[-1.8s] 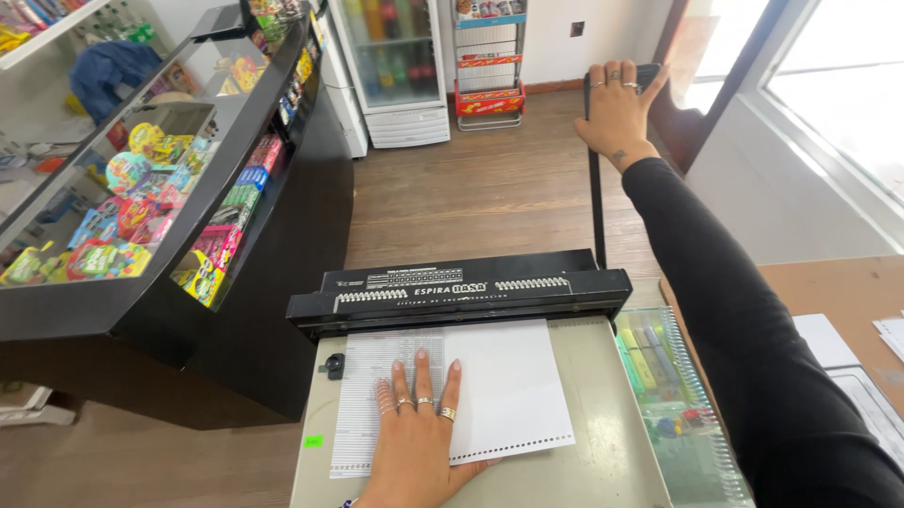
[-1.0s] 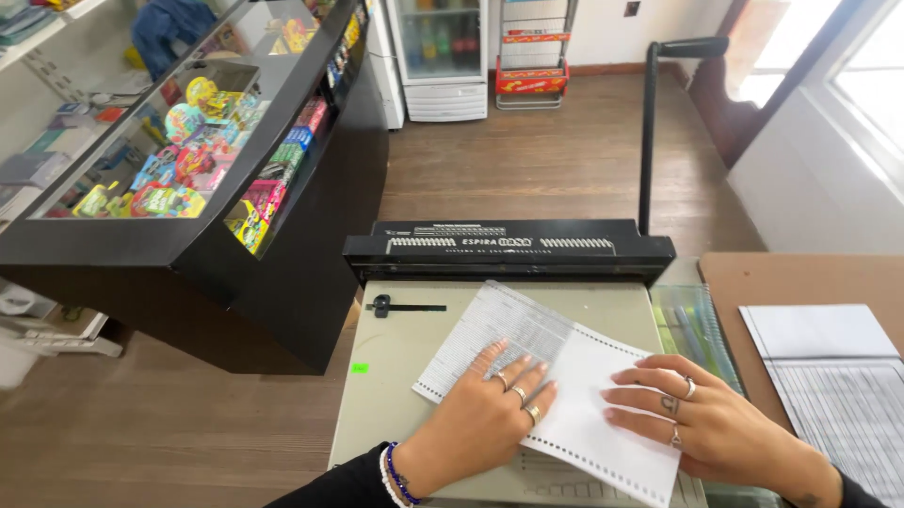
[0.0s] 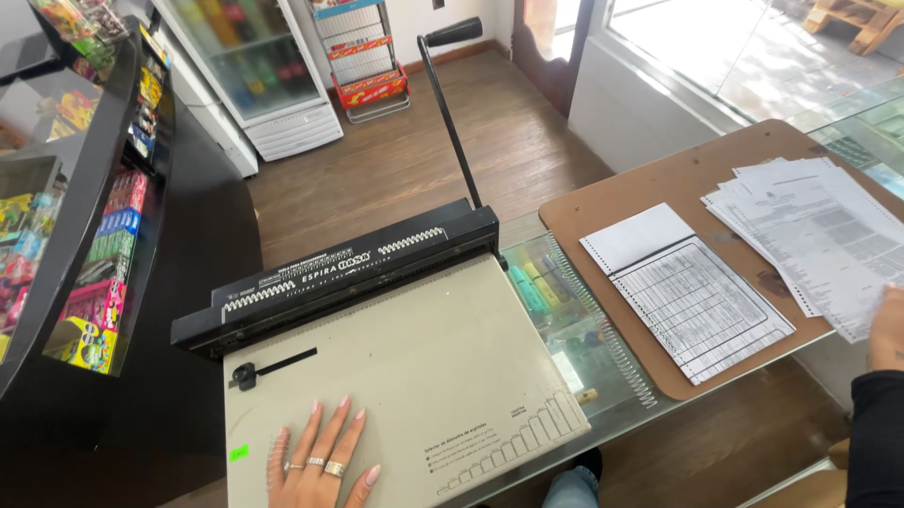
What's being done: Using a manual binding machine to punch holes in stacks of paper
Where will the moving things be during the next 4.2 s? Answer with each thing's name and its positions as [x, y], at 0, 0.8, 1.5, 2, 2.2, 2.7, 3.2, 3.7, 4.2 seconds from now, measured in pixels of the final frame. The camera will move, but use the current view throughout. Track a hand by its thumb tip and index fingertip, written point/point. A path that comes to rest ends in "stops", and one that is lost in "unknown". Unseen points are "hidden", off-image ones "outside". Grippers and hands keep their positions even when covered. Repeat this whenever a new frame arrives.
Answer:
punched sheets with black-bordered table: [686, 292] [680, 296] [680, 299] [684, 299] [684, 302] [592, 327] [318, 491] [291, 440] [298, 422]
left hand: [374, 464]/[357, 413] [378, 474]/[366, 415] [380, 473]/[367, 415] [384, 473]/[369, 414] [384, 472]/[368, 413] [380, 472]/[354, 412] [368, 489]/[293, 495] [345, 479]/[282, 470] [386, 462]/[344, 413]
right hand: [891, 272]/[877, 279] [658, 355]/[681, 321] [658, 350]/[681, 319] [670, 342]/[683, 316] [671, 339]/[677, 320] [665, 360]/[664, 365] [493, 470]/[475, 464] [459, 396]/[439, 400] [450, 391]/[434, 391]

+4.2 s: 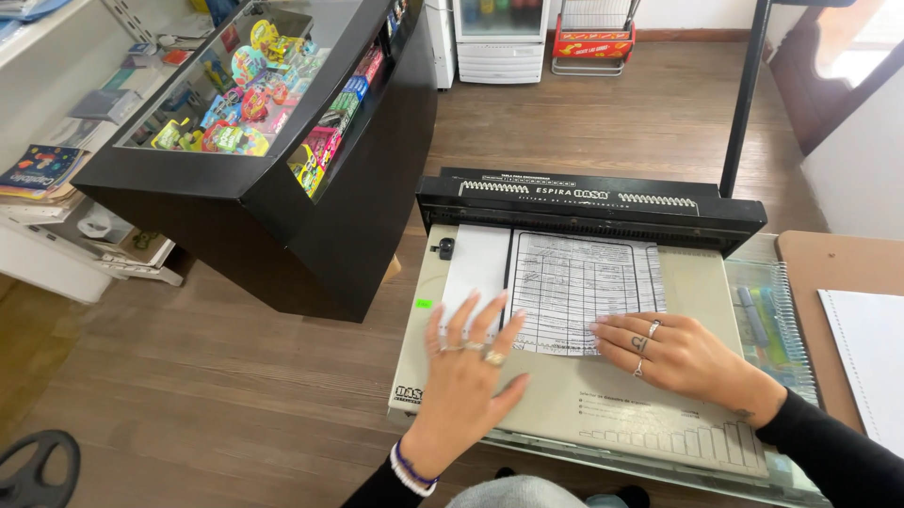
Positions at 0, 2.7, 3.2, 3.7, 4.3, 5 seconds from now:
black binding machine lever: [744, 93] hidden hidden hidden [866, 99] [742, 110]
punched sheets with black-bordered table: [551, 291] [551, 303] [548, 300] [556, 300] [554, 302] [555, 309]
left hand: [530, 375]/[521, 314] [585, 372]/[568, 287] [578, 369]/[562, 287] [581, 366]/[578, 294] [580, 364]/[577, 299] [552, 361]/[581, 318]

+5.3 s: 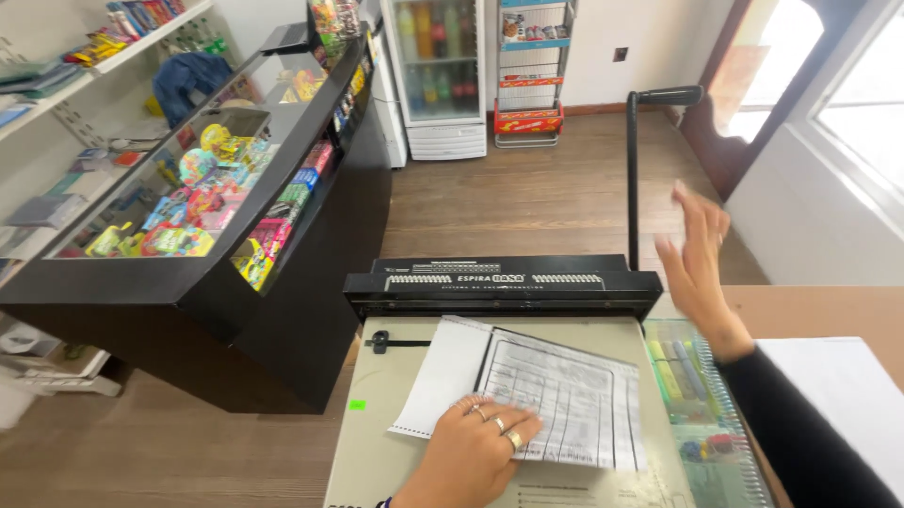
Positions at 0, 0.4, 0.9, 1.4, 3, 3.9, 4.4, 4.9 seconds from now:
punched sheets with black-bordered table: [520, 394] [624, 470] outside outside stops
white punched sheets with text on back: [845, 395] [845, 395] [845, 395] [845, 395] [888, 467] [888, 479] [888, 486] [897, 506]
left hand: [506, 449]/[538, 423] [565, 503]/[578, 489] [533, 501]/[547, 456] [504, 503]/[515, 455] [494, 506]/[503, 467] [495, 506]/[508, 469] [495, 503]/[503, 464] [485, 500]/[498, 466]
right hand: [660, 240]/[669, 198] [714, 506]/[697, 472] outside unknown

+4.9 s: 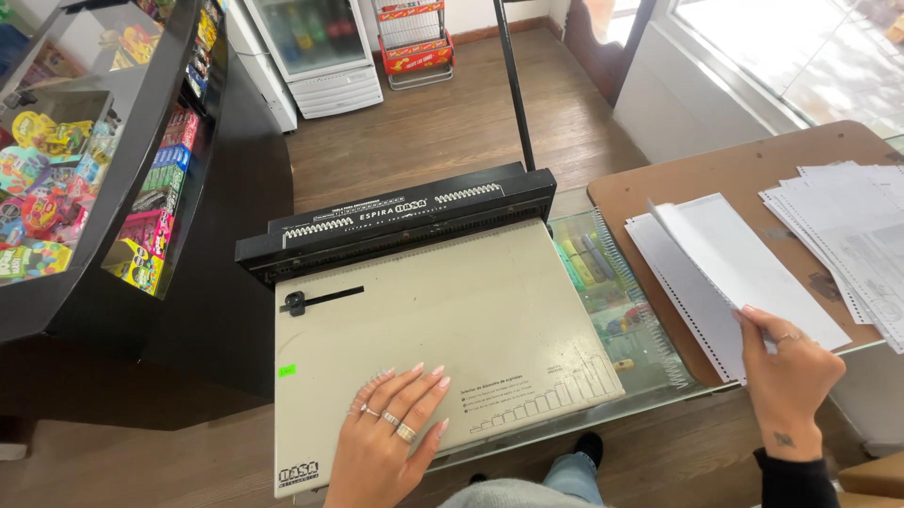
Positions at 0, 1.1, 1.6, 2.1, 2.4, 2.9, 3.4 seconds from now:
white punched sheets with text on back: [742, 279] [442, 367] [404, 354] [392, 332] [391, 321] stops
left hand: [442, 415]/[446, 381] [418, 397]/[452, 346] [416, 366]/[439, 317] [398, 360]/[419, 305] [395, 353]/[413, 300] [389, 363]/[413, 305] [394, 362]/[412, 304]
right hand: [747, 310]/[747, 312] [495, 391]/[486, 384] [501, 386]/[505, 349] [507, 373]/[507, 335] [507, 373]/[503, 335] stops

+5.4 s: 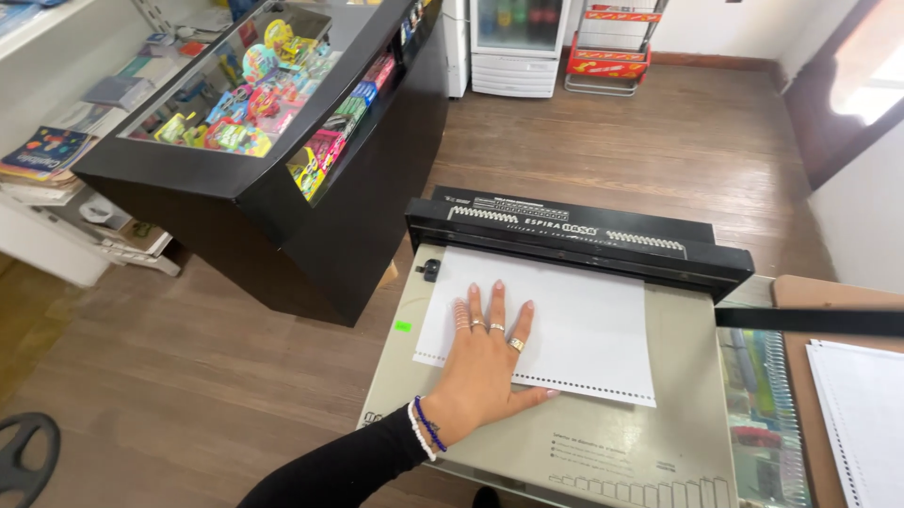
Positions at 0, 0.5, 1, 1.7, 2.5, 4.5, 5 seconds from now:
black binding machine lever: hidden hidden [819, 469] [809, 129] [757, 138] stops
white punched sheets with text on back: [540, 325] [525, 328] [524, 328] [528, 328] [532, 324] outside outside
white punched sheets: [864, 421] [864, 421] [864, 421] [864, 421] [864, 421] [864, 421] outside
left hand: [555, 395]/[530, 304] [550, 398]/[528, 306] [551, 399]/[529, 304] [555, 399]/[532, 304] [519, 375]/[538, 308] [508, 427]/[505, 377] [510, 435]/[512, 384]

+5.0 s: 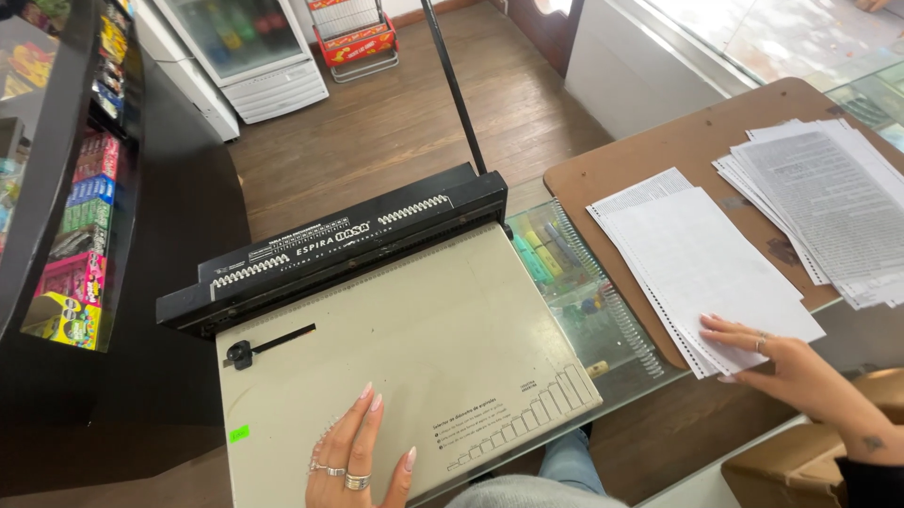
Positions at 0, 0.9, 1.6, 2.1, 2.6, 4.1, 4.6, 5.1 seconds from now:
black binding machine lever: [452, 82] [452, 82] [452, 82] [452, 82] [452, 82] [610, 179] [627, 205] [649, 238]
white punched sheets: [710, 282] outside [325, 485] [359, 377] [361, 368] [384, 356] [390, 356] [395, 345]
left hand: [407, 446]/[377, 405] [463, 470]/[497, 444] [424, 428]/[461, 380] [393, 388]/[409, 335] [385, 381]/[400, 328] [442, 387]/[388, 313] [446, 391]/[392, 312] [450, 378]/[396, 306]
right hand: [731, 383]/[699, 333] [560, 492]/[545, 472] [516, 408]/[515, 423] [580, 404]/[552, 352] [585, 318]/[553, 285] [649, 163]/[619, 155] unknown

